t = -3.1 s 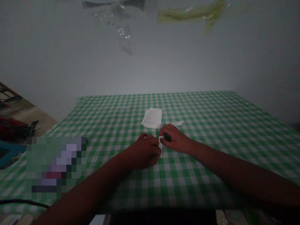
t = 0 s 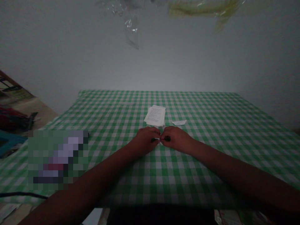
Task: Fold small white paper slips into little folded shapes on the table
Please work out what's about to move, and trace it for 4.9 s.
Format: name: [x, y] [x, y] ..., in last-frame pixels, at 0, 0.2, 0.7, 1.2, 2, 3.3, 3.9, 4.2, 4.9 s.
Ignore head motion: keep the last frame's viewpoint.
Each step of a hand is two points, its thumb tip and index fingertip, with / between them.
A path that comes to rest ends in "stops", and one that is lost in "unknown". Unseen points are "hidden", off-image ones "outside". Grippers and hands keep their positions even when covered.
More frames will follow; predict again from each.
left hand: [158, 141]/[163, 140] [157, 141]/[163, 140] [157, 141]/[164, 140] [158, 141]/[163, 140] [156, 136]/[158, 136] [159, 138]/[162, 133] [157, 141]/[160, 134] [155, 143]/[159, 136] [153, 143]/[161, 141]
right hand: [162, 141]/[161, 143] [162, 143]/[162, 143] [162, 141]/[161, 142] [162, 139]/[162, 142] [167, 136]/[169, 138] [161, 138]/[157, 130] [164, 139]/[157, 135] [164, 141]/[158, 139] [165, 142]/[159, 144]

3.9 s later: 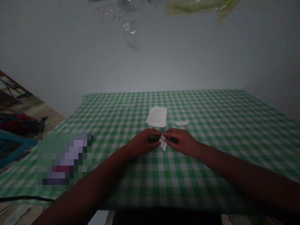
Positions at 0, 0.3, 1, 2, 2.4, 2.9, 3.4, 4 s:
left hand: [159, 143]/[162, 136] [157, 145]/[162, 138] [156, 145]/[163, 142] [152, 146]/[163, 146] [160, 146]/[162, 144] [154, 140]/[159, 140] [157, 144]/[163, 140] [156, 140]/[161, 140]
right hand: [166, 141]/[159, 137] [167, 143]/[160, 140] [167, 143]/[162, 145] [168, 148]/[162, 146] [172, 153]/[162, 147] [174, 153]/[161, 149] [173, 150]/[163, 150] [172, 149]/[164, 150]

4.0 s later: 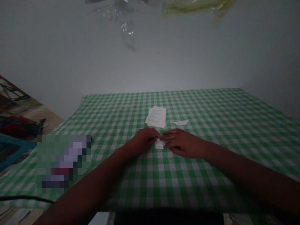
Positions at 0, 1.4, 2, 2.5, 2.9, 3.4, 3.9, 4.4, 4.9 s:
left hand: [156, 140]/[161, 140] [159, 144]/[163, 144] [159, 149]/[164, 147] [160, 149]/[164, 146] [160, 150]/[164, 146] [160, 150]/[163, 147] [163, 153]/[162, 146] [160, 151]/[159, 145] [160, 152]/[160, 145]
right hand: [172, 149]/[164, 150] [168, 145]/[162, 145] [167, 142]/[168, 140] [167, 150]/[168, 144] [166, 145]/[169, 141] [166, 143]/[170, 139] [165, 143]/[170, 139] [163, 146]/[167, 141] [165, 141]/[169, 137]

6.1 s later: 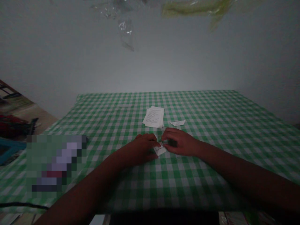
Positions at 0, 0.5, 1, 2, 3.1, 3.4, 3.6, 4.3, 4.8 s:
small white folded paper slip: [160, 149] [160, 149] [160, 148] [158, 143] [155, 140] [156, 140] [156, 139] [158, 140] [159, 142]
left hand: [156, 158]/[162, 150] [158, 153]/[159, 151] [156, 148]/[154, 148] [156, 144]/[154, 147] [150, 141]/[155, 135] [155, 141]/[158, 142] [156, 143]/[159, 141] [154, 142]/[157, 143] [156, 144]/[156, 144]
right hand: [164, 146]/[163, 143] [164, 152]/[163, 152] [166, 148]/[166, 150] [161, 145]/[158, 145] [162, 151]/[155, 141] [162, 151]/[155, 141] [163, 150]/[155, 141] [166, 153]/[157, 146] [168, 153]/[156, 151]

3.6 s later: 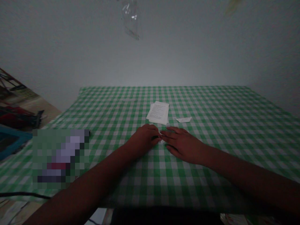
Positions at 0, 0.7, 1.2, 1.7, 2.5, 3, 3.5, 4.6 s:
small white folded paper slip: [160, 136] [162, 136] [163, 138] [164, 139] stops
left hand: [160, 139]/[163, 138] [158, 138]/[161, 139] [160, 140]/[160, 140] [160, 142]/[161, 139] [160, 143]/[161, 139] [163, 139]/[160, 140] [159, 141]/[160, 138] [161, 142]/[162, 144]
right hand: [168, 147]/[159, 137] [171, 150]/[161, 143] [173, 150]/[161, 147] [175, 139]/[165, 138] [176, 137]/[166, 136] [174, 141]/[166, 137] [178, 138]/[167, 136] [164, 141]/[164, 138]

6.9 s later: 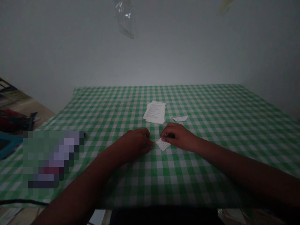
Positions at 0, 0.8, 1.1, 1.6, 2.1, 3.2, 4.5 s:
left hand: [151, 147]/[152, 147] [155, 159]/[165, 151] [153, 159]/[164, 154] [154, 161]/[162, 154] [159, 156]/[160, 148] [160, 144]/[162, 141] [157, 141]/[160, 139]
right hand: [163, 139]/[162, 138] [172, 141]/[163, 138] [172, 143]/[164, 139] [170, 154]/[164, 151] [174, 151]/[164, 156] [165, 141]/[165, 143] [168, 139]/[165, 139]

